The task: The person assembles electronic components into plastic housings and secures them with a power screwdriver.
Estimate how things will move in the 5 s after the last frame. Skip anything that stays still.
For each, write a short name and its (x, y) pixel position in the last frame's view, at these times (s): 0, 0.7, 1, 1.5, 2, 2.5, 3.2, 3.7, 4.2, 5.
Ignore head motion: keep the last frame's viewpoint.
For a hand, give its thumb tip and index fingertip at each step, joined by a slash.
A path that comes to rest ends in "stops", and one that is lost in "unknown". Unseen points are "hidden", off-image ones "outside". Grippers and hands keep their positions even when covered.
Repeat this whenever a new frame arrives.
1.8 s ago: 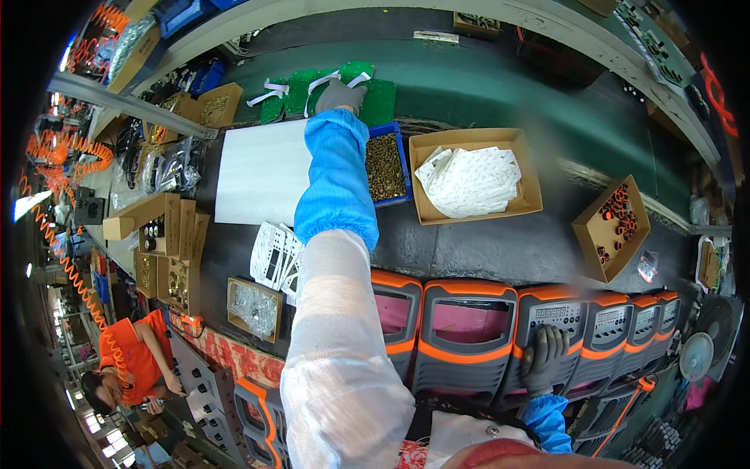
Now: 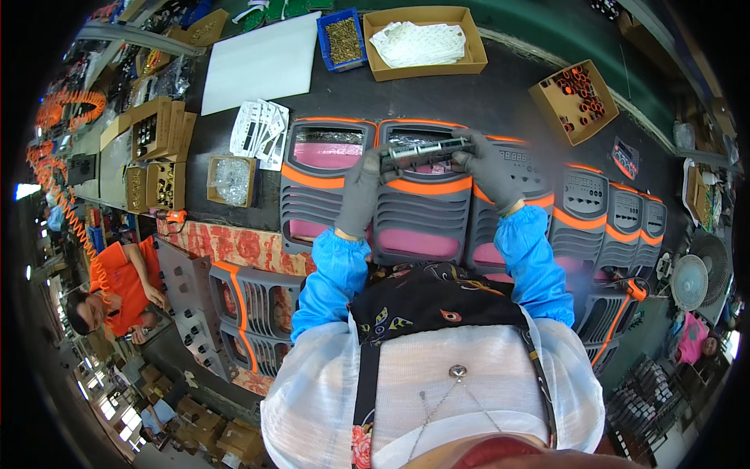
gray control panel with green circuit board: outside outside outside outside outside outside (381, 166) (401, 312) (310, 339) (330, 109)
gray control panel with green circuit board: (304, 4) (304, 4) (304, 4) (304, 4) (304, 4) (291, 0) (332, 179) (362, 244) (389, 300) (341, 295)
left hand: (377, 154)/(391, 144) (393, 146)/(385, 141) (396, 148)/(385, 132) (358, 89)/(352, 72) outside outside (329, 141)/(327, 129) (400, 304)/(407, 274) (334, 315)/(344, 288) (303, 316)/(315, 276)
right hand: (456, 155)/(450, 141) (458, 153)/(462, 130) (465, 152)/(466, 130) (438, 170)/(441, 150) (451, 178)/(457, 160) (449, 177)/(454, 164) (427, 164)/(423, 136) (423, 291)/(402, 282) (336, 308)/(310, 308) (380, 118)/(368, 89)

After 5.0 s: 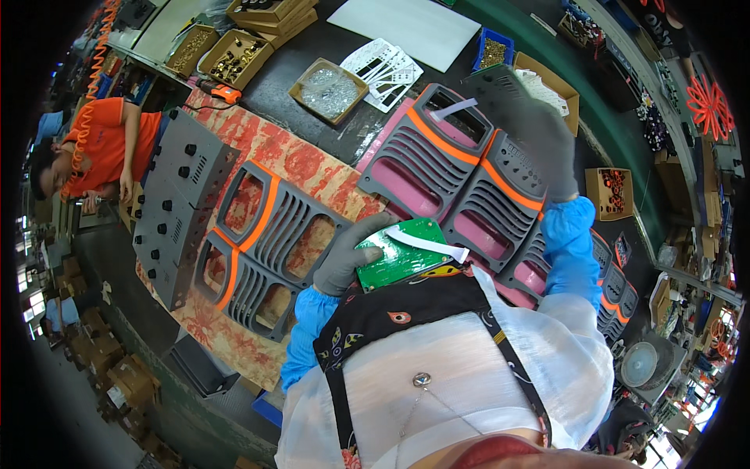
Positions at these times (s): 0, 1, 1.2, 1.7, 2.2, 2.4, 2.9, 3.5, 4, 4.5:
gray control panel with green circuit board: (502, 96) (445, 119) (453, 120) (438, 111) (449, 115) stops
gray control panel with green circuit board: (402, 252) (417, 243) (413, 244) (416, 228) (487, 210) (533, 245) (505, 309) (587, 384) (579, 360) (573, 356)
left hand: (380, 252)/(392, 221) (393, 240)/(391, 214) (390, 242)/(385, 211) (409, 213)/(407, 185) (478, 196)/(479, 176) (527, 231)/(533, 213) (505, 288)/(506, 297) (558, 349)/(551, 353) (562, 345)/(557, 345) (566, 349)/(558, 347)
right hand: (525, 126)/(529, 103) (463, 120)/(462, 115) (468, 124)/(470, 119) (434, 122)/(438, 115) (518, 242)/(518, 229) (521, 286)/(529, 274) (506, 336)/(531, 334) (587, 395)/(594, 387) (585, 370)/(583, 366) (579, 363)/(579, 362)

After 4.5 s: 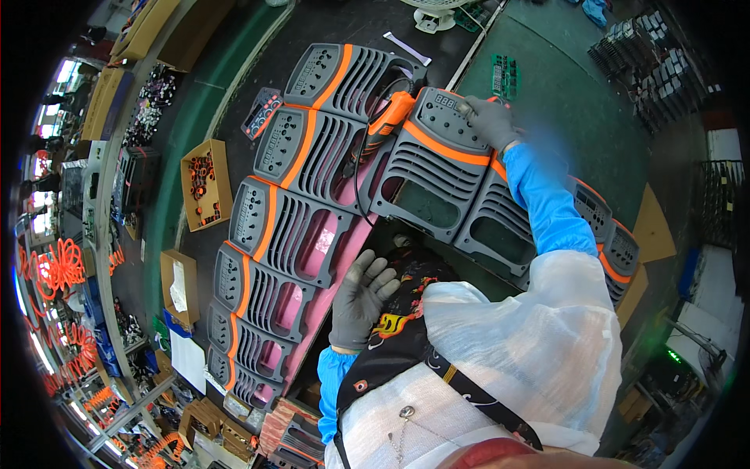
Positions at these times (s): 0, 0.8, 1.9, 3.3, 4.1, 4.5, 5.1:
gray control panel with green circuit board: hidden hidden (168, 395) (145, 346) (276, 452) outside (287, 468)
gray control panel with green circuit board: hidden hidden (163, 361) (163, 361) (295, 464) outside outside
left hand: (350, 269)/(370, 253) (359, 260)/(379, 244) (323, 438)/(322, 426) (292, 398)/(287, 399) (303, 458)/(290, 441) (333, 468)/(318, 460) outside/(354, 464)
right hand: (458, 108)/(461, 101) (461, 130)/(464, 123) (178, 342)/(171, 343) (149, 328)/(147, 324) (295, 458)/(286, 462) (301, 460)/outside (278, 458)/(278, 463)

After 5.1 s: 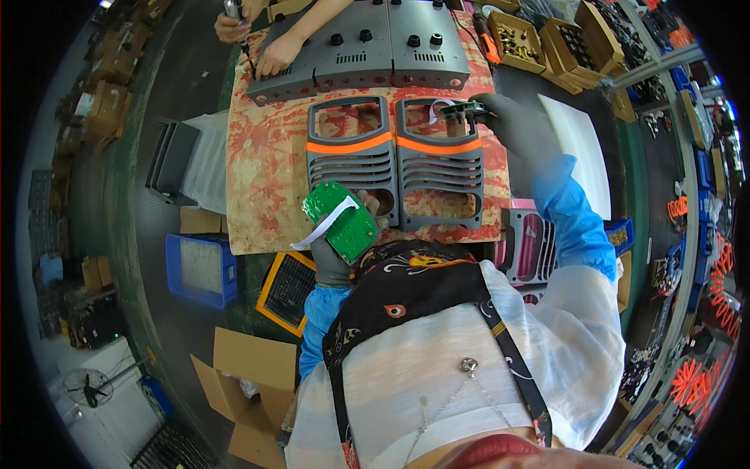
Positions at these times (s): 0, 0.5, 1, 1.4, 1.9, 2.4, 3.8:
gray control panel with green circuit board: (461, 110) (434, 121) (432, 126) (444, 121) stops
gray control panel with green circuit board: (341, 220) (355, 227) (365, 219) (379, 197) (358, 183) (354, 130) (347, 122)
left hand: (318, 212)/(349, 194) (324, 231)/(354, 207) (336, 224)/(362, 196) (354, 189)/(375, 179) (348, 171)/(363, 162) (335, 158)/(344, 153) (338, 165)/(337, 159)
right hand: (482, 119)/(477, 102) (430, 108)/(423, 99) (432, 111)/(420, 94) (418, 161)/(394, 148) (413, 207)/(379, 189) (384, 109)/(374, 105) (372, 113)/(368, 96)

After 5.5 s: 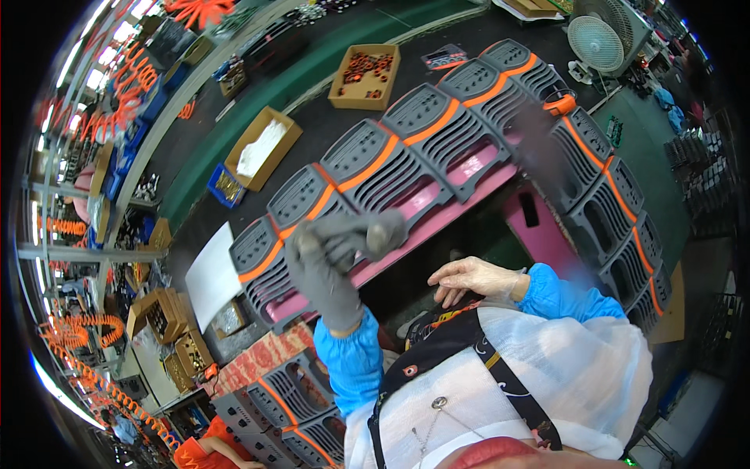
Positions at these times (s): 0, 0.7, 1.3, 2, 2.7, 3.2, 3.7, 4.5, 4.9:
gray work glove: (361, 232) (497, 138) (380, 103) stops
gray work glove: hidden hidden (392, 184) (326, 112) (326, 112) (326, 112) (326, 112) (326, 112) hidden
translucent plastic gloves: hidden hidden hidden (349, 124) (340, 135) (348, 138) (327, 133) stops
left hand: (296, 242)/(311, 226) (444, 117)/(450, 124) (362, 134)/(381, 120) (354, 120)/(334, 117) (325, 124)/(322, 120) (311, 152)/(305, 147) (298, 124)/(298, 125) (296, 150)/(296, 143) (274, 208)/(272, 207)
right hand: (443, 280)/(431, 282) (501, 127)/(497, 116) (364, 119)/(376, 123) (319, 108)/(322, 101) (329, 131)/(333, 135) (375, 82)/(373, 75) (300, 134)/(300, 129) (313, 142)/(312, 141) (366, 104)/(362, 101)

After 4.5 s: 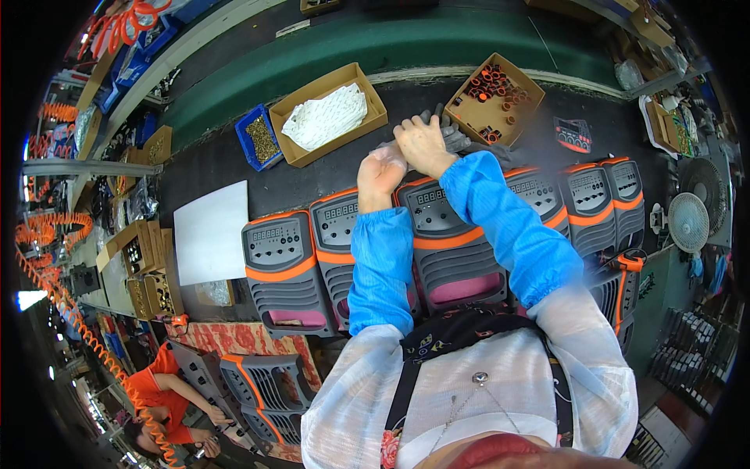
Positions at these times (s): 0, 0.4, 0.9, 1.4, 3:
black cloth with straps: hidden hidden hidden (496, 323) (535, 340)
left hand: (381, 147)/(388, 142) (327, 210)/(321, 200) (403, 341)/(398, 338) (467, 324)/(474, 312) (501, 311)/(502, 303)
right hand: (404, 141)/(401, 137) (482, 133)/(479, 123) (540, 348)/(543, 340) (513, 340)/(513, 330) (562, 358)/(568, 349)

